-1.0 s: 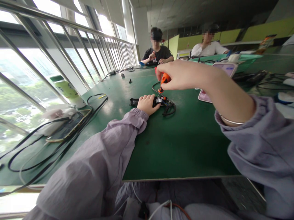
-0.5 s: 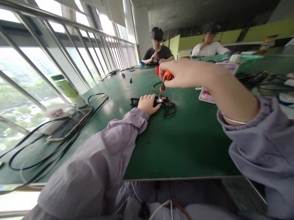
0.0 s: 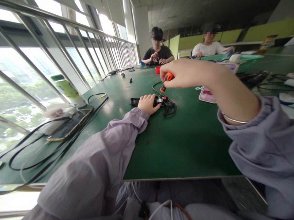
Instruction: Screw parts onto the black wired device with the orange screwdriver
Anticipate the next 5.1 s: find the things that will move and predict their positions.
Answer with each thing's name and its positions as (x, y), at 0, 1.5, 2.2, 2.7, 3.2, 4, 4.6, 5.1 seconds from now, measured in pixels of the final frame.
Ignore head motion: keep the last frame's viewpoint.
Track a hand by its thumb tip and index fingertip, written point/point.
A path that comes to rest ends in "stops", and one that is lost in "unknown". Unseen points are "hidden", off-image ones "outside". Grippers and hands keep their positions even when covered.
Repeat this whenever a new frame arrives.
orange screwdriver: (165, 84) (164, 86) (163, 88) (164, 87) (165, 86) (163, 85) (172, 96) (182, 100)
right hand: (166, 86)/(164, 84) (161, 88)/(161, 88) (158, 90)/(161, 90) (161, 86)/(164, 86) (162, 81)/(166, 84) (156, 85)/(163, 82) (172, 101)/(172, 91) (185, 98)/(182, 102)

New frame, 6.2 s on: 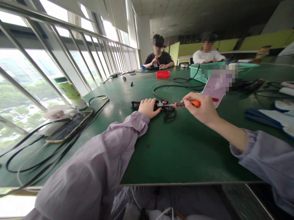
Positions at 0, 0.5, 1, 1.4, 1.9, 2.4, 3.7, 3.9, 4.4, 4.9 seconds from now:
orange screwdriver: (182, 105) (182, 103) (180, 100) (180, 100) (181, 104) (179, 101) (179, 108) (177, 109) (171, 116) (171, 117)
black wired device: (151, 106) (150, 106) (150, 105) (150, 105) (150, 106) (150, 106) (150, 105) (150, 105) (127, 103) (106, 101)
left hand: (160, 108)/(156, 101) (160, 108)/(156, 101) (160, 108)/(156, 101) (161, 108)/(156, 101) (160, 108)/(156, 101) (160, 108)/(156, 101) (158, 106)/(155, 99) (153, 107)/(154, 101) (133, 107)/(128, 107) (110, 103)/(105, 95)
right hand: (184, 103)/(183, 105) (183, 102)/(184, 97) (183, 104)/(183, 93) (183, 104)/(183, 94) (181, 104)/(181, 97) (182, 104)/(182, 95) (178, 109)/(175, 104) (175, 113)/(171, 109) (172, 123)/(166, 119) (172, 124)/(167, 120)

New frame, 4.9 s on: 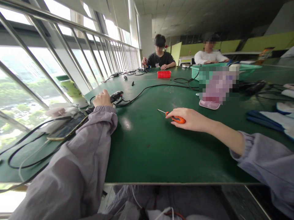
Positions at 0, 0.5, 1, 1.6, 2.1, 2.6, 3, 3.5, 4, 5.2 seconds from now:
orange screwdriver: (172, 117) (172, 116) (176, 103) (175, 106) (175, 106) (175, 106) (176, 105) (174, 106) (172, 108) (172, 109)
black wired device: (107, 100) (113, 94) (159, 107) (158, 108) (158, 108) (158, 108) (158, 108) stops
left hand: (111, 102)/(106, 94) (116, 95)/(114, 89) (163, 110)/(163, 102) (124, 97)/(126, 98) (131, 104)/(131, 103) (132, 111)/(136, 111) (151, 120)/(154, 121) (149, 111)/(151, 111) (159, 105)/(161, 105) (158, 107)/(159, 107)
right hand: (173, 124)/(167, 120) (172, 122)/(167, 118) (175, 111)/(171, 104) (176, 115)/(170, 107) (176, 116)/(170, 107) (176, 116)/(170, 107) (176, 114)/(170, 106) (175, 114)/(169, 107) (173, 117)/(167, 108) (173, 117)/(167, 109)

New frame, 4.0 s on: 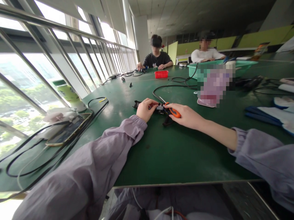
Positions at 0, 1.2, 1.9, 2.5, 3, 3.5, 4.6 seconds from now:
black wired device: (154, 108) (154, 107) (154, 107) (154, 107) (153, 107) (151, 107) (143, 108)
left hand: (157, 106)/(158, 105) (156, 107)/(157, 108) (161, 109)/(163, 107) (162, 109)/(163, 109) (160, 111)/(159, 103) (160, 111)/(155, 101) (155, 109)/(148, 103)
right hand: (171, 116)/(165, 108) (171, 117)/(165, 109) (171, 118)/(164, 109) (171, 118)/(164, 109) (172, 116)/(167, 111) (176, 113)/(169, 106) (177, 115)/(174, 112)

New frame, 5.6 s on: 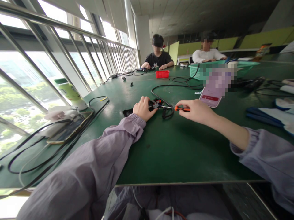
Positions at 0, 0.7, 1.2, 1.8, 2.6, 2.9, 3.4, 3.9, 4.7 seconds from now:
orange screwdriver: (178, 109) (179, 106) (179, 106) (179, 103) (178, 104) (178, 102) (177, 101) (177, 102) (177, 106)
right hand: (181, 112)/(177, 109) (179, 108)/(177, 101) (184, 111)/(181, 100) (182, 104)/(181, 96) (182, 103)/(182, 99) (183, 104)/(182, 96) (182, 103)/(181, 94) (181, 105)/(180, 96) (179, 106)/(178, 104)

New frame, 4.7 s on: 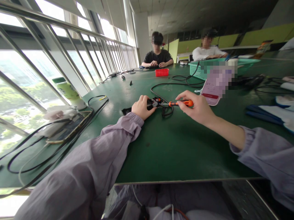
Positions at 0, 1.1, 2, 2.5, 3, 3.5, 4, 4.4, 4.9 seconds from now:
right hand: (178, 104)/(177, 102) (176, 109)/(174, 108) (180, 102)/(179, 100) (180, 107)/(179, 102) (179, 108)/(178, 104) (179, 107)/(176, 104) stops

